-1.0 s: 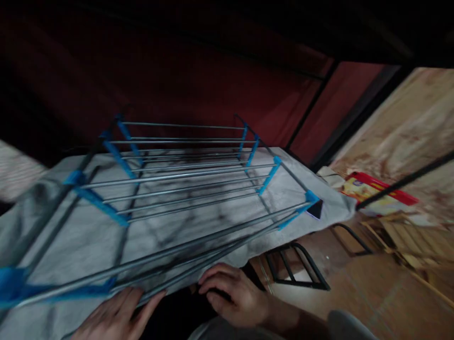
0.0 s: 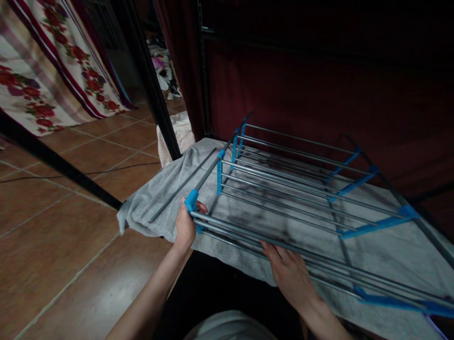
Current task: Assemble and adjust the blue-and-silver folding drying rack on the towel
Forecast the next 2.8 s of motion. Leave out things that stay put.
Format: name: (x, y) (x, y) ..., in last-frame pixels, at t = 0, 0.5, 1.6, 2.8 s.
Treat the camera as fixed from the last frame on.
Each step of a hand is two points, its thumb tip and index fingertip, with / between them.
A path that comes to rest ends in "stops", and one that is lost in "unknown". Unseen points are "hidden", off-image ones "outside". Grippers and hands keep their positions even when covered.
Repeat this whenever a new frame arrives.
silver metal rod: (298, 263) (297, 260) (296, 261) (268, 290)
left hand: (184, 198)/(203, 210) (180, 198)/(201, 210) (178, 203)/(201, 205) (178, 191)/(202, 197)
right hand: (271, 255)/(260, 243) (244, 243)/(233, 231) (251, 233)/(239, 218) (252, 230)/(240, 217)

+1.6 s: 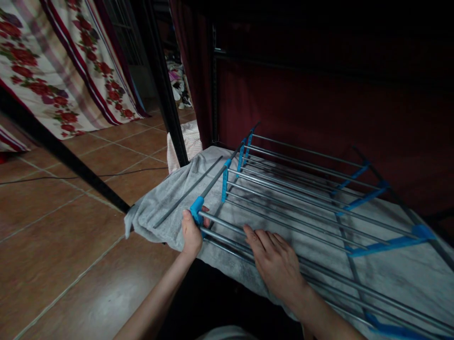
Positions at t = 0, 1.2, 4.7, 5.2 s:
blue-and-silver drying rack: (302, 212) (300, 213) (291, 192) (283, 196)
silver metal rod: (302, 279) (274, 303) stops
left hand: (184, 210)/(206, 213) (186, 199)/(208, 205) unknown
right hand: (255, 245)/(243, 229) (256, 242)/(244, 228) outside outside

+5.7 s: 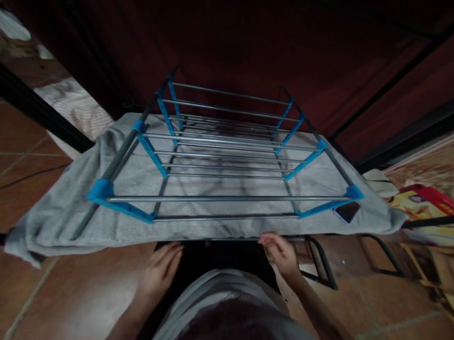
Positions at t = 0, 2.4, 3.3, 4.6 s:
blue-and-silver drying rack: (223, 156) (223, 156) hidden (238, 165)
silver metal rod: (223, 239) (228, 220) (249, 215) (244, 213)
left hand: (174, 258)/(178, 250) (205, 232)/(216, 222) unknown
right hand: (271, 241)/(262, 240) (240, 230)/(232, 218) (247, 218)/(227, 209) (179, 216)/(167, 212)

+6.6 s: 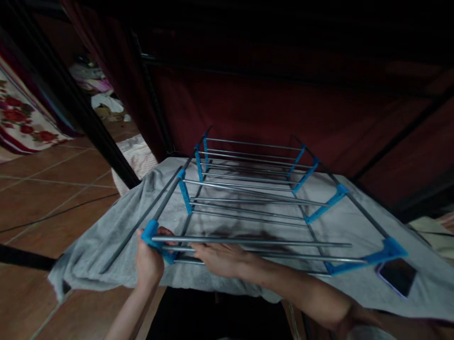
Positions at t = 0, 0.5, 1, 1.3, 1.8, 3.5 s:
blue-and-silver drying rack: (252, 203) (240, 198) (240, 198) (241, 189) (246, 184) (246, 184)
silver metal rod: (259, 254) (253, 254) (244, 254) stops
silver metal rod: (255, 201) (255, 201) (255, 201) (253, 193) (254, 191) (248, 204)

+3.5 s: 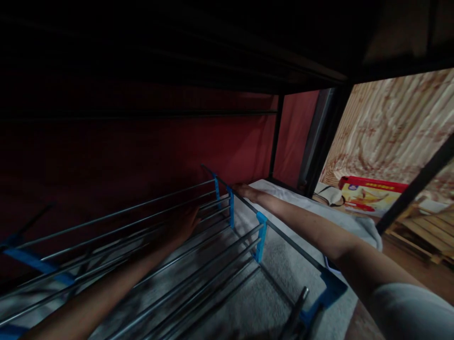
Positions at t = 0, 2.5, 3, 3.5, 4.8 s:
blue-and-silver drying rack: (170, 264) outside outside (153, 333) hidden
silver metal rod: (184, 297) (184, 297) (184, 297) (187, 299) (178, 304)
right hand: (230, 188)/(231, 193) (273, 222)/(265, 212) outside outside outside

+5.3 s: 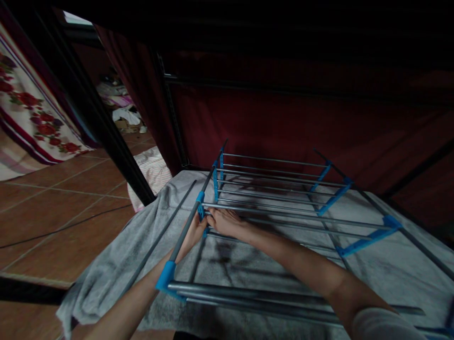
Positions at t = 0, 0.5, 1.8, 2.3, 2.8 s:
right hand: (207, 218)/(206, 212) (204, 219)/(209, 214) (208, 219)/(208, 221) stops

